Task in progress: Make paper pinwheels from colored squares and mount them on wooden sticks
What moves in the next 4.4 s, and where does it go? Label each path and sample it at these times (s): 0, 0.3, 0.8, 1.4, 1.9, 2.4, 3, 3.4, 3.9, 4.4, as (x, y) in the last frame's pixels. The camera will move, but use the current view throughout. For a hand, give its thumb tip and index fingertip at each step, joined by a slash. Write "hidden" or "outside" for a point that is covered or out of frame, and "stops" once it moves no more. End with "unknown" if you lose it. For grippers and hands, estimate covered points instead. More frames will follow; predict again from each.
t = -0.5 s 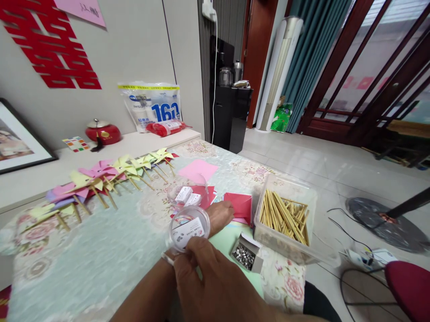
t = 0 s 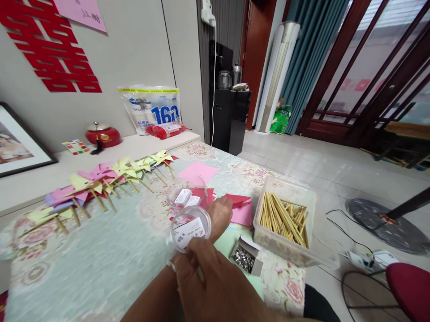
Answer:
small round clear plastic container with white label: (191, 229) (201, 217) (223, 205) (233, 209) (213, 232) stops
larger clear plastic tub with white label: (187, 196) (187, 196) (187, 196) (187, 196) (187, 196) (185, 196) (212, 189) (211, 191) (207, 191) (203, 191)
red paper square with diagonal slits: (237, 200) (221, 201) (185, 204) (138, 224) (114, 231) (118, 231) (125, 227) (130, 227) (118, 241) (116, 241)
right hand: (184, 277)/(177, 277) (198, 258)/(188, 251) (237, 232)/(220, 232) (238, 219)/(229, 219) (202, 215)/(197, 214) (177, 207)/(178, 209) (204, 207)/(206, 210) (204, 206)/(206, 205) (203, 201)/(204, 205) (206, 201)/(205, 207)

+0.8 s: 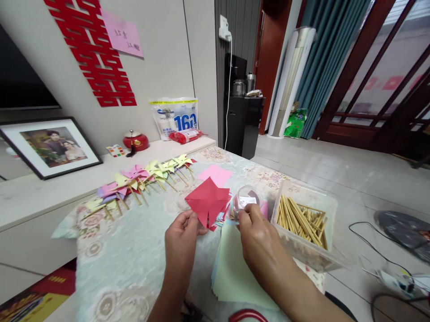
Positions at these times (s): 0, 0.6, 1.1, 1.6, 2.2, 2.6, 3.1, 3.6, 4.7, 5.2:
small round clear plastic container with white label: (247, 200) (253, 206) (247, 216) stops
larger clear plastic tub with white label: (202, 197) (202, 197) (202, 197) (202, 196) (227, 191) (227, 192) (223, 192) (220, 192) (221, 188) (213, 187)
red paper square with diagonal slits: (208, 201) (170, 215) (150, 220) (153, 221) (158, 218) (161, 218) (154, 229) stops
left hand: (198, 213)/(198, 214) (165, 234)/(164, 236) (151, 236)/(150, 238) (152, 236)/(150, 237) (156, 235)/(156, 235) (158, 234)/(158, 234) (156, 240)/(134, 234) (202, 229)/(198, 230) (208, 214)/(205, 207) (206, 211)/(202, 208)
right hand: (256, 228)/(240, 227) (254, 219)/(246, 218) (224, 211)/(219, 210) (200, 204)/(201, 206) (224, 205)/(224, 208) (224, 205)/(225, 204) (223, 199)/(223, 203) (225, 200)/(224, 205) (225, 196)/(224, 200) (221, 191)/(220, 195)

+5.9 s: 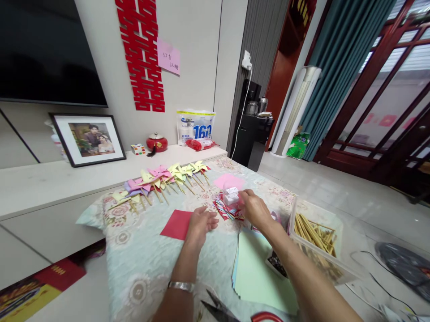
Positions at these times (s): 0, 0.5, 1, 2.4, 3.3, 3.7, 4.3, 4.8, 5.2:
red paper square with diagonal slits: (178, 224) (183, 225) (184, 226) (242, 231) (248, 250) (250, 254) (253, 255) (249, 252) (247, 253)
left hand: (211, 213)/(207, 207) (173, 230)/(163, 224) (181, 225)/(174, 229) (242, 238)/(239, 232) (254, 256)/(251, 243) (253, 259)/(251, 244) (248, 257)/(245, 247) (243, 250)/(236, 249) (252, 254)/(245, 239)
right hand: (243, 204)/(239, 198) (251, 256)/(238, 248) (240, 252)/(230, 243) (261, 237)/(256, 219) (254, 248)/(250, 225) (260, 239)/(252, 225) (264, 249)/(257, 237) (260, 247)/(258, 239) (254, 247)/(252, 242)

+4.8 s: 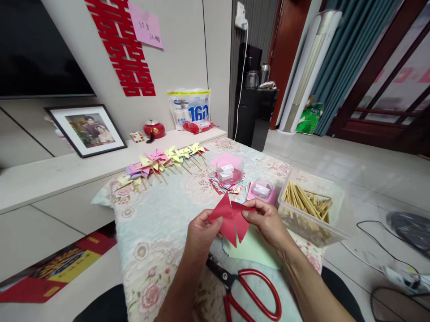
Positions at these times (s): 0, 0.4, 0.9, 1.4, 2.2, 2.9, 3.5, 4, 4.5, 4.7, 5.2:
red paper square with diagonal slits: (231, 219) (228, 219) (228, 224) (232, 228) (234, 232) (226, 230) (226, 236) (229, 224) (228, 221) (228, 221) (232, 224)
left hand: (226, 218)/(222, 217) (231, 219)/(229, 208) (229, 218)/(223, 214) (222, 228)/(224, 223) (219, 213)/(228, 211) (229, 218)/(229, 216) (234, 223)/(239, 218) (209, 206)/(229, 210) (234, 221)/(229, 221) (233, 221)/(229, 220) (233, 234)/(229, 212)
right hand: (242, 214)/(242, 208) (237, 214)/(237, 210) (239, 217)/(236, 211) (255, 207)/(246, 199) (237, 221)/(241, 224) (234, 225)/(235, 228) (231, 231)/(227, 223) (238, 220)/(239, 219) (235, 218)/(236, 217) (235, 216)/(237, 219) (237, 216)/(236, 216)

